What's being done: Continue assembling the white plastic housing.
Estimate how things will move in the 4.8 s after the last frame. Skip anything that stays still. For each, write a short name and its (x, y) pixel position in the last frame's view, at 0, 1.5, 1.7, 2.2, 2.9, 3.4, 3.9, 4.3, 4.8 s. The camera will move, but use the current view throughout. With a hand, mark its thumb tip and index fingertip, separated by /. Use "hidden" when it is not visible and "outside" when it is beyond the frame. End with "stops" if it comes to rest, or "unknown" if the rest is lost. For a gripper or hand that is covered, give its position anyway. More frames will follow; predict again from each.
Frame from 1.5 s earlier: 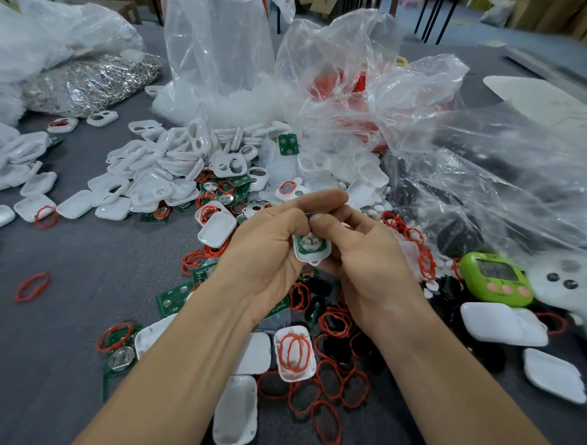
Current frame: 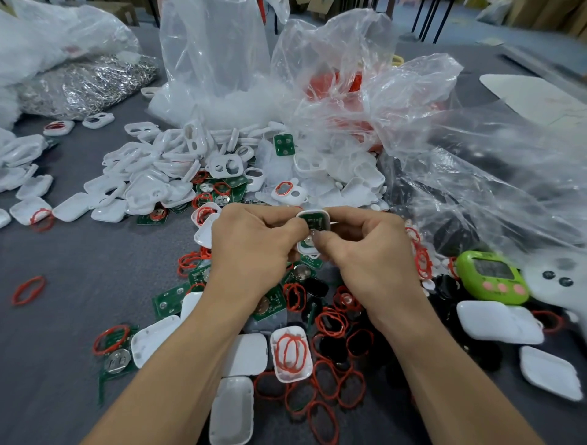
white housing with green circuit board: (313, 229) (312, 227) (312, 228) (311, 226) (305, 228) (294, 221) (299, 225) (307, 237) (310, 248)
translucent plastic cover: hidden hidden hidden hidden hidden hidden hidden (358, 199) (315, 245)
left hand: (309, 217)/(317, 206) (307, 207)/(312, 202) (310, 207)/(313, 205) (303, 218)/(313, 208) (305, 213)/(308, 207) (290, 212)/(297, 210) (292, 201)/(311, 205) (294, 216)/(308, 222) (302, 223)/(320, 233)
right hand: (316, 233)/(306, 218) (309, 235)/(308, 217) (310, 237)/(308, 220) (313, 232)/(310, 216) (349, 211)/(343, 201) (347, 227)/(344, 199) (323, 217)/(364, 198) (356, 226)/(362, 195) (326, 270)/(308, 214)

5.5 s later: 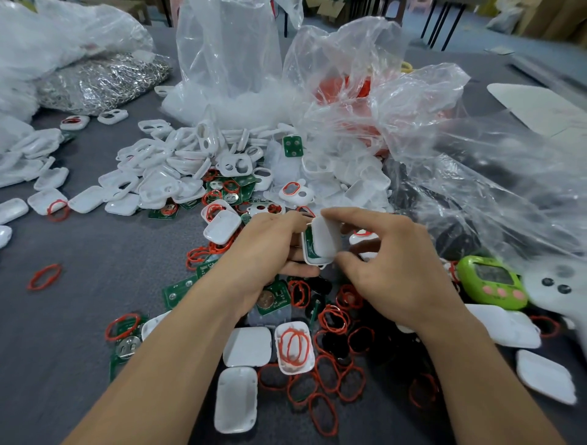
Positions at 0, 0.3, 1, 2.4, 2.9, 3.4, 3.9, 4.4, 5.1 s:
translucent plastic cover: (326, 236) (353, 206) hidden (344, 289) stops
white plastic back cover: (364, 241) (364, 241) (365, 234) (416, 196) stops
white plastic back cover: hidden hidden hidden (374, 211) (364, 213) (362, 208) (352, 228) (381, 255) (371, 221)
right hand: (339, 257)/(322, 210) (359, 231)/(342, 204) (345, 232)/(359, 234) (378, 222)/(358, 190) (372, 201)/(338, 204) (381, 194)/(342, 206) (343, 225)/(355, 225) (386, 241)/(376, 242) (370, 219)/(371, 216)

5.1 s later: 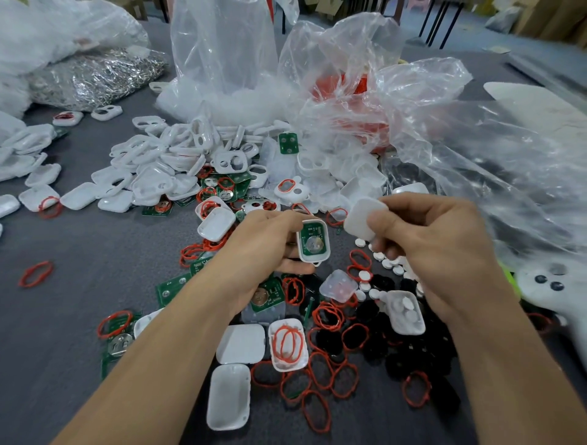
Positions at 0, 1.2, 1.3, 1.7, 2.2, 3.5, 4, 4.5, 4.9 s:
white housing with green circuit board: (313, 241) (320, 240) (320, 237) (323, 233) (328, 219) (336, 216) (327, 241) (328, 232) (495, 298)
white plastic back cover: (365, 218) (320, 238) (320, 234) (324, 231) (328, 216) hidden hidden hidden hidden
left hand: (299, 225)/(319, 226) (311, 233)/(327, 217) (311, 229)/(323, 214) (317, 219)/(321, 204) (334, 228)/(337, 205) (317, 209)/(301, 160) (324, 234)/(341, 213) (329, 228)/(336, 204) (305, 219)/(326, 210)
right hand: (365, 216)/(365, 213) (328, 227)/(324, 223) (329, 223)/(325, 217) (330, 219)/(329, 209) (330, 224)/(322, 219) (336, 209)/(315, 205) (325, 243)/(310, 234) (319, 254)/(306, 225) (499, 310)/(484, 283)

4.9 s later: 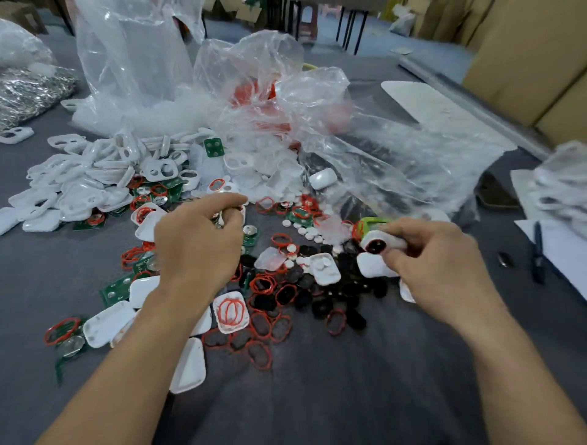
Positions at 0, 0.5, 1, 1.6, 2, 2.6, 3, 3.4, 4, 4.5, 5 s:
white housing with green circuit board: (382, 243) hidden hidden (385, 289) (388, 297) stops
white front shell with cutouts: hidden hidden hidden hidden hidden (239, 222) (253, 217) (265, 202) (253, 200) (222, 201) (189, 203)
left hand: (230, 206)/(247, 196) (235, 216)/(238, 185) (199, 222)/(191, 196) (250, 235)/(248, 197) (238, 229)/(230, 198) (201, 225)/(202, 196) (195, 219)/(192, 179) (207, 209)/(204, 166) (233, 215)/(234, 176) (226, 191)/(239, 175) (202, 198)/(197, 178)
right hand: (382, 250)/(367, 231) (407, 284)/(368, 260) (284, 224)/(260, 207) (398, 273)/(400, 268) (278, 226)/(263, 210) (252, 225)/(236, 211) (245, 219)/(253, 195) (252, 192)/(259, 202) (255, 198)/(247, 190) (226, 200)/(229, 235) (229, 261)/(232, 259)

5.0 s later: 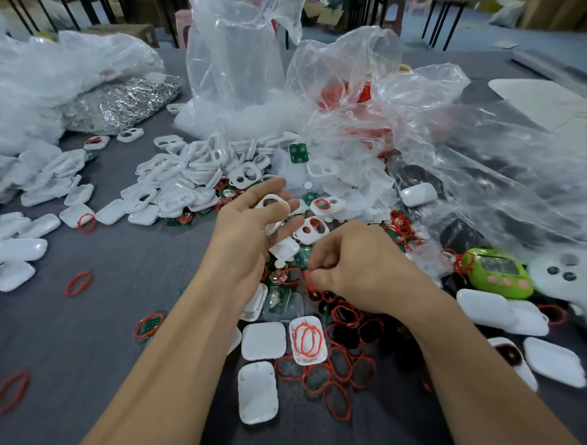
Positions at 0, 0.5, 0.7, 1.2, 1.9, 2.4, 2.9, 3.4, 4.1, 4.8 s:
white front shell with cutouts: (272, 212) (299, 220) (308, 224) (301, 217) (321, 225) (323, 221) (313, 221) (300, 221) (320, 249) (313, 226)
red oval ring: (311, 280) (336, 225) (330, 217) (330, 214) (334, 219) (332, 216) (319, 217) (303, 219) (321, 234) (318, 223)
left hand: (286, 209)/(283, 187) (294, 195)/(318, 195) (305, 205)/(327, 197) (311, 231)/(323, 196) (325, 241)/(343, 206) (325, 236)/(356, 205) (317, 244)/(342, 210) (312, 233)/(326, 214) (334, 242)/(353, 224) (318, 230)/(335, 224)
right hand: (307, 280)/(312, 279) (337, 218)/(331, 220) (326, 217)/(334, 217) (314, 230)/(330, 222) (325, 225)/(325, 208) (330, 220)/(326, 199) (320, 222)/(313, 200) (326, 235)/(292, 202) (329, 237)/(322, 227) (348, 222)/(336, 207)

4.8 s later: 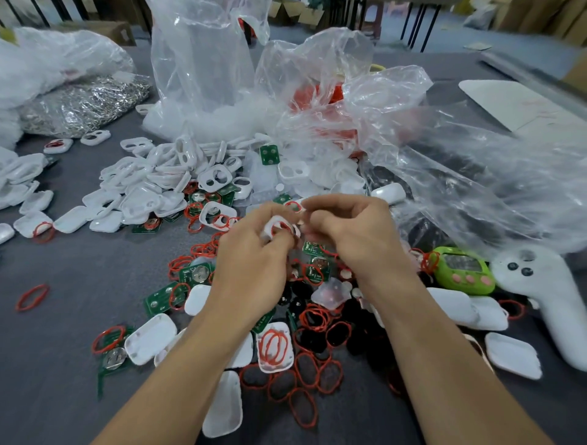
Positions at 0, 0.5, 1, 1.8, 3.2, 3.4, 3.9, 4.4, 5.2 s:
white front shell with cutouts: (280, 229) (285, 222) (245, 208) (168, 200) (262, 225) (269, 223) (280, 222) (301, 218) (304, 232)
red oval ring: (285, 227) (293, 216) (245, 200) (168, 194) (262, 219) (269, 214) hidden hidden hidden
black oval insert: hidden hidden hidden hidden (301, 245) (303, 215) (309, 208) (310, 215) (301, 222)
left hand: (285, 233)/(302, 227) (291, 236)/(295, 194) (255, 205)/(250, 201) (178, 207)/(186, 192) (269, 226)/(288, 223) (277, 225)/(300, 216) (274, 205)/(298, 204) (309, 226)/(312, 206) (300, 239)/(317, 214)
right hand: (316, 224)/(303, 210) (293, 222)/(299, 219) (333, 229)/(320, 222) (263, 251)/(253, 238) (306, 247)/(290, 240) (306, 220)/(295, 208) (314, 218)/(304, 202) (308, 210)/(300, 215) (294, 219)/(326, 225)

